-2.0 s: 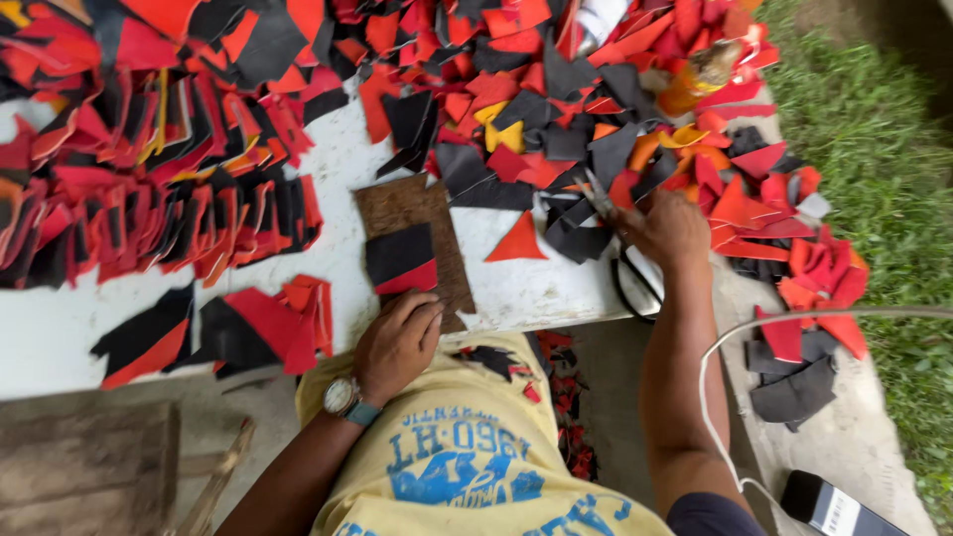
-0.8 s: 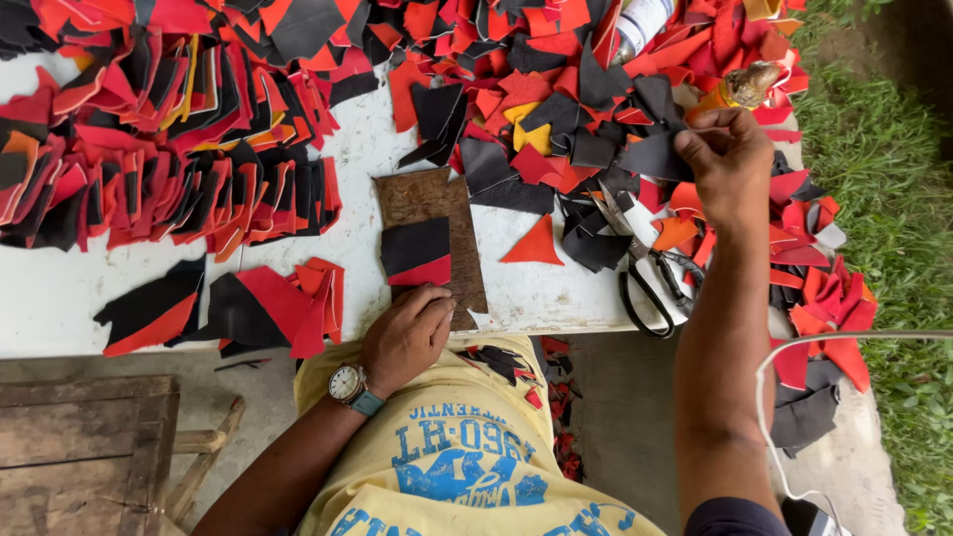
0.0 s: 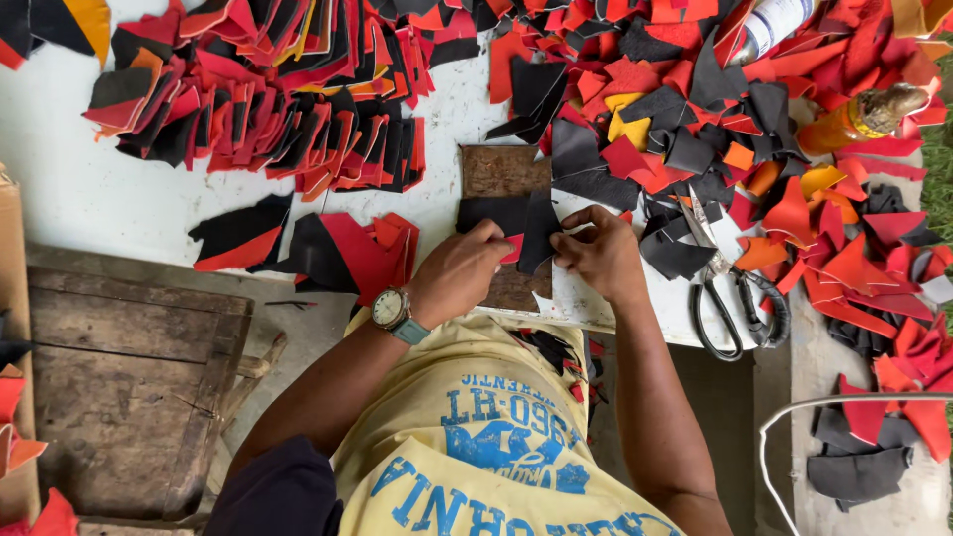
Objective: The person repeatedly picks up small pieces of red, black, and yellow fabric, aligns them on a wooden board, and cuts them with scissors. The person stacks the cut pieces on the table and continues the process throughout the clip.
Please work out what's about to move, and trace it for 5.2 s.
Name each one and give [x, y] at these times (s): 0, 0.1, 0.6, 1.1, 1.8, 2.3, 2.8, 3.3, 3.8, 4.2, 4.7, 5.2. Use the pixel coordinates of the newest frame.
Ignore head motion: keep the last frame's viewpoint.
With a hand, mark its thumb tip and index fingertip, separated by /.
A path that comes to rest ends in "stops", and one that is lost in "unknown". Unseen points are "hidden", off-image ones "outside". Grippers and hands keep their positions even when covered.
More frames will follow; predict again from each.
angular black fabric piece: [538, 231] [536, 231] [538, 236] [613, 199] stops
small black fabric piece: [677, 256] [677, 256] [677, 256] [658, 243] [568, 236] [551, 244] [543, 235] [542, 240] [541, 226] [542, 224] [571, 205] [573, 203]
left hand: [494, 265]/[505, 257] [492, 267]/[506, 253] [492, 273]/[506, 252] [489, 272]/[507, 253] [517, 251]/[526, 231] [507, 250]/[523, 227] [499, 248]/[528, 228] [504, 237]/[534, 221] [500, 235]/[534, 208] [505, 243]/[534, 203] [503, 241]/[521, 207] [483, 218]/[516, 193]
right hand: [554, 235]/[567, 229] [555, 236]/[565, 234] [546, 240]/[559, 223] [655, 238]/[657, 208] [589, 211]/[604, 201] [563, 245]/[554, 212] [546, 253]/[551, 224] [531, 275]/[537, 244] [535, 284]/[533, 250] [543, 282]/[535, 257] [582, 239]/[578, 227] [587, 244]/[580, 224]

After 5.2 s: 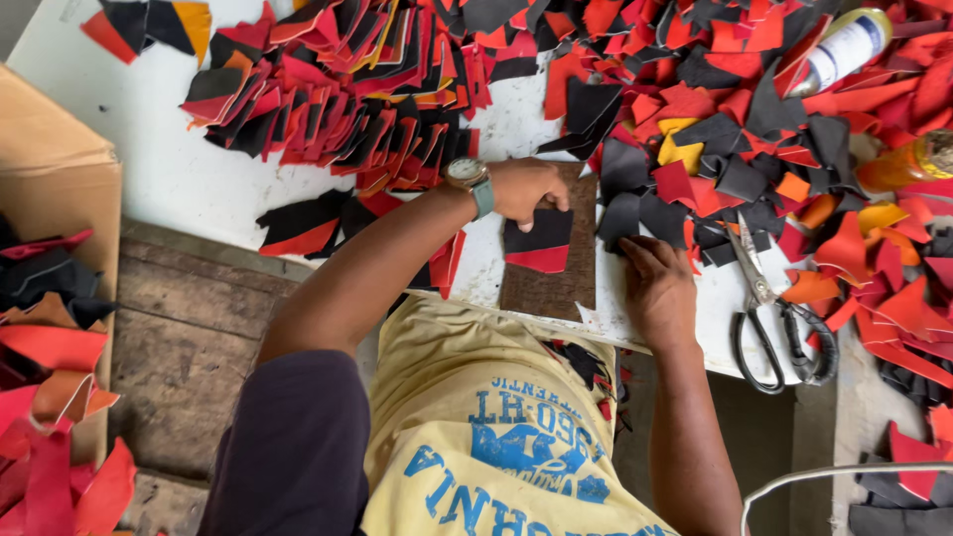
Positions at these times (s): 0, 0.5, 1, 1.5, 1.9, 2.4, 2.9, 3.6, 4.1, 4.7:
small black fabric piece: [618, 220] [632, 273] [638, 294] [652, 271] [619, 171] hidden hidden hidden hidden hidden
pointed black fabric piece: [591, 110] [592, 112] [574, 83] [558, 66] [589, 112] hidden hidden hidden hidden hidden
dark grey fabric scrap: hidden [712, 134] [712, 134] [712, 134] [712, 134] [716, 131] [645, 23] hidden hidden hidden
yellow fabric piece: [679, 146] [679, 146] [679, 146] [679, 146] [679, 146] [679, 146] [679, 146] [685, 149] [682, 146] [679, 179]
left hand: [526, 230]/[561, 208] [568, 155]/[565, 127] [535, 74]/[543, 68] [533, 61]/[535, 43] [583, 116]/[582, 78] [687, 112]/[696, 96] [604, 45]/[599, 38] [656, 109]/[639, 95] [664, 135]/[640, 109] [681, 140]/[679, 90]
right hand: [629, 263]/[623, 242] [667, 314]/[658, 297] [636, 310]/[664, 287] [669, 276]/[672, 275] [646, 171]/[655, 158] [751, 215]/[759, 212] [706, 203]/[732, 157] [689, 216]/[721, 163] [728, 179]/[751, 155] [734, 191]/[780, 155]

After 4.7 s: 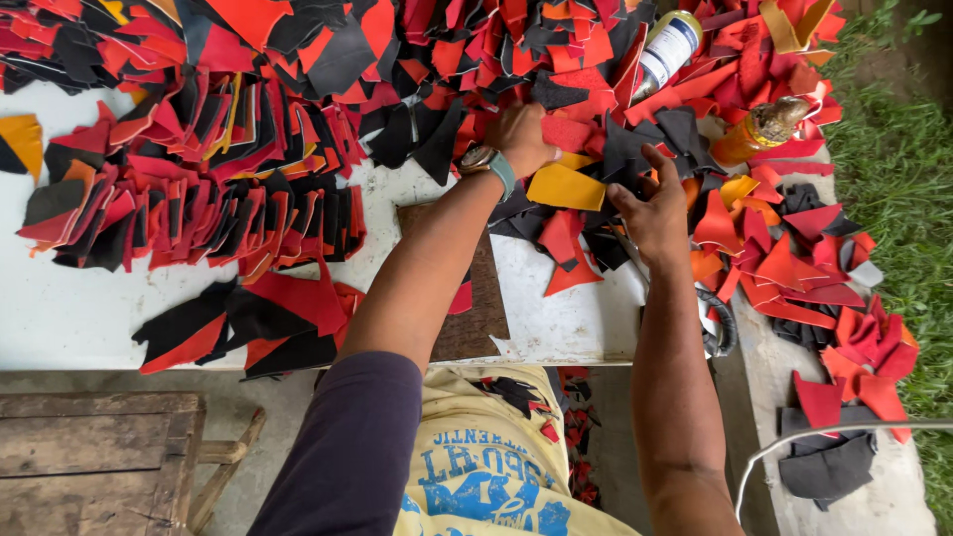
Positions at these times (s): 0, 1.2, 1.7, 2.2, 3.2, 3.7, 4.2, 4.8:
long red fabric piece: hidden hidden [534, 153] [519, 224] [493, 266] stops
red and orange fabric scrap: [566, 132] [479, 95] [471, 114] [455, 122] stops
left hand: [559, 151]/[545, 107] [470, 78]/[451, 54] [461, 129]/[443, 93] [500, 208]/[512, 174] [459, 306]/[464, 279] [457, 306]/[461, 259] [458, 306]/[466, 259] [458, 308]/[469, 290]
right hand: [615, 189]/[646, 149] [528, 197]/[539, 173] [566, 181]/[554, 177] [535, 225]/[544, 201] [503, 268]/[520, 259] [503, 268]/[514, 261] [503, 279]/[510, 262] [503, 279]/[512, 265]

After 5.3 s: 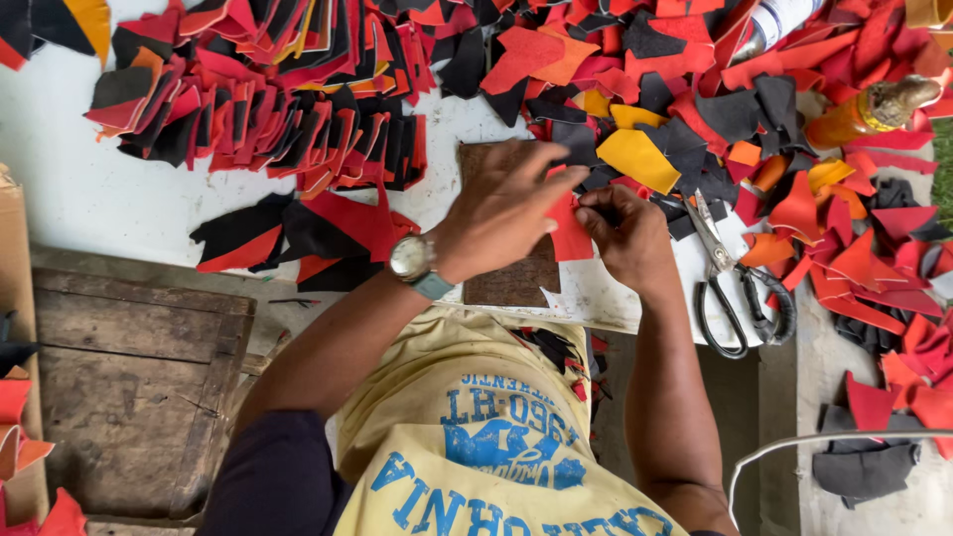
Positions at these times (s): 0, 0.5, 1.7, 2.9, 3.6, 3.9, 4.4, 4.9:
black-handled scissors: [721, 259] [719, 262] [751, 268] [601, 228] [589, 242] [585, 239] [602, 234] [619, 232]
small brown wooden board: [509, 228] [509, 228] [509, 228] [509, 228] [509, 228] [509, 228] [499, 211] [498, 213]
long red fabric piece: [569, 217] [549, 174] [546, 237] [605, 116] [602, 133] [595, 131] [604, 169] [604, 180]
left hand: [544, 223]/[569, 176] [542, 197]/[535, 127] [552, 223]/[573, 230] [611, 137]/[617, 91] [601, 155]/[613, 107] [597, 153]/[610, 99] [602, 190]/[620, 137] [604, 201]/[619, 149]
right hand: [582, 212]/[585, 205] [720, 316]/[760, 286] [689, 300]/[693, 290] [561, 262]/[565, 259] [559, 263]/[561, 274] [554, 262]/[558, 276] [562, 256]/[563, 269] [586, 254]/[580, 260]

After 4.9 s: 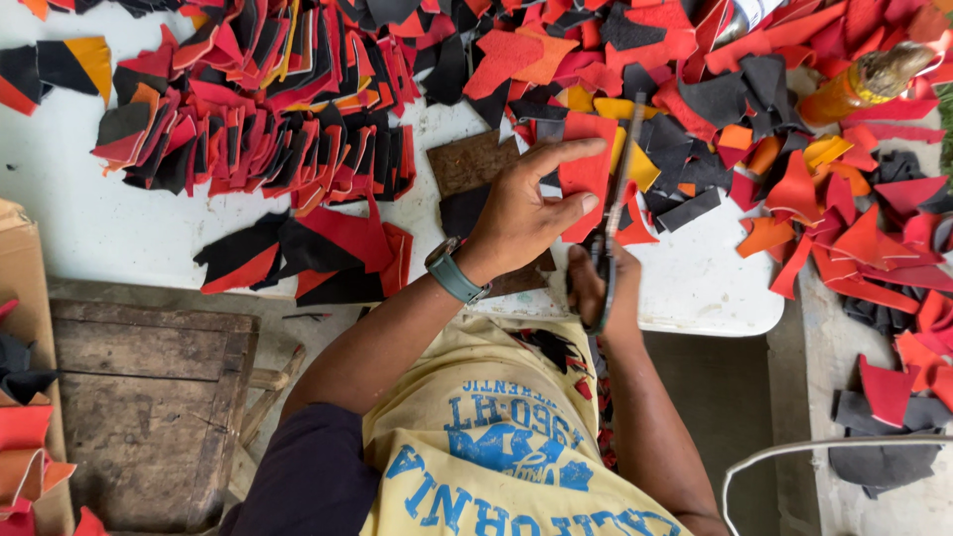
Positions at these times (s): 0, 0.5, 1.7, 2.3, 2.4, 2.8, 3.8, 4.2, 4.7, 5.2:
black-handled scissors: [610, 226] [676, 231] stops
black and crimson joined patch: [471, 217] [471, 217] [496, 223] [488, 231] stops
long red fabric piece: [585, 176] [564, 214] [548, 202] [532, 211] stops
left hand: [589, 197]/[598, 144] [550, 212]/[568, 193] [506, 207]/[504, 184] [497, 202]/[492, 192] [495, 195]/[494, 179] [454, 198]/[448, 169] [478, 271]/[475, 187] [473, 268]/[469, 196] [482, 268]/[504, 203] [485, 269]/[504, 214]
right hand: [580, 251]/[575, 257] [691, 272]/[731, 236] [560, 225]/[561, 208] [541, 234]/[553, 218] [542, 237]/[557, 214] [548, 299]/[555, 263] [533, 274]/[547, 226] [524, 256]/[531, 228] [523, 255]/[523, 224] [521, 256]/[522, 223]

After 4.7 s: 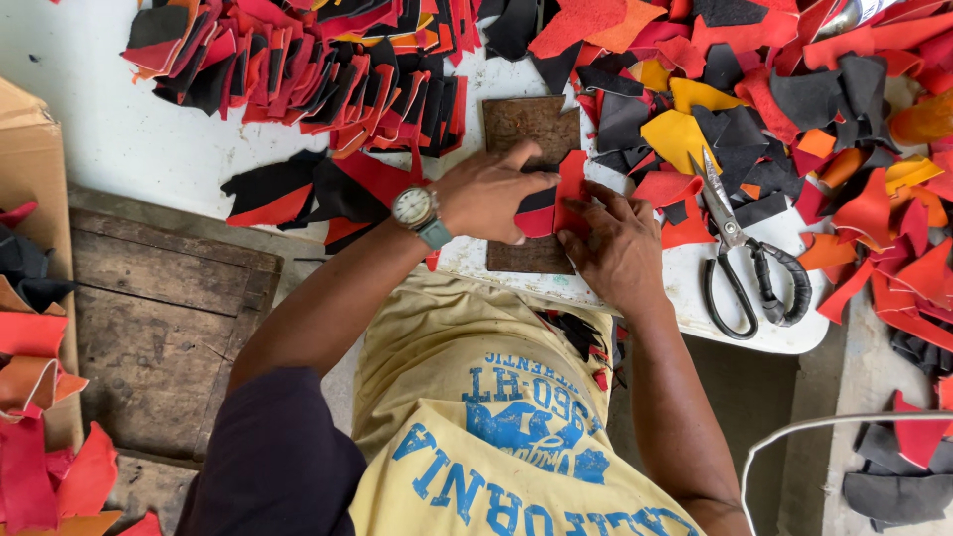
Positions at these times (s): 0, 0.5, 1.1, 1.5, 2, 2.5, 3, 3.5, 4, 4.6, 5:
left hand: [516, 242]/[551, 177] [519, 243]/[548, 189] [508, 211]/[551, 189] [507, 209]/[551, 187] [532, 223]/[542, 212] [535, 231]/[548, 215] [534, 226]/[548, 213] [550, 208]/[565, 210] [524, 210]/[558, 203] [579, 255]/[571, 218] [548, 234]/[573, 209]
right hand: [563, 235]/[568, 202] [561, 235]/[567, 201] [568, 236]/[568, 204] [565, 238]/[582, 196] [645, 241]/[655, 226] [614, 270]/[612, 244] [603, 221]/[591, 197] [596, 224]/[593, 200] [596, 243]/[608, 220] [598, 276]/[597, 259] [587, 277]/[596, 254]

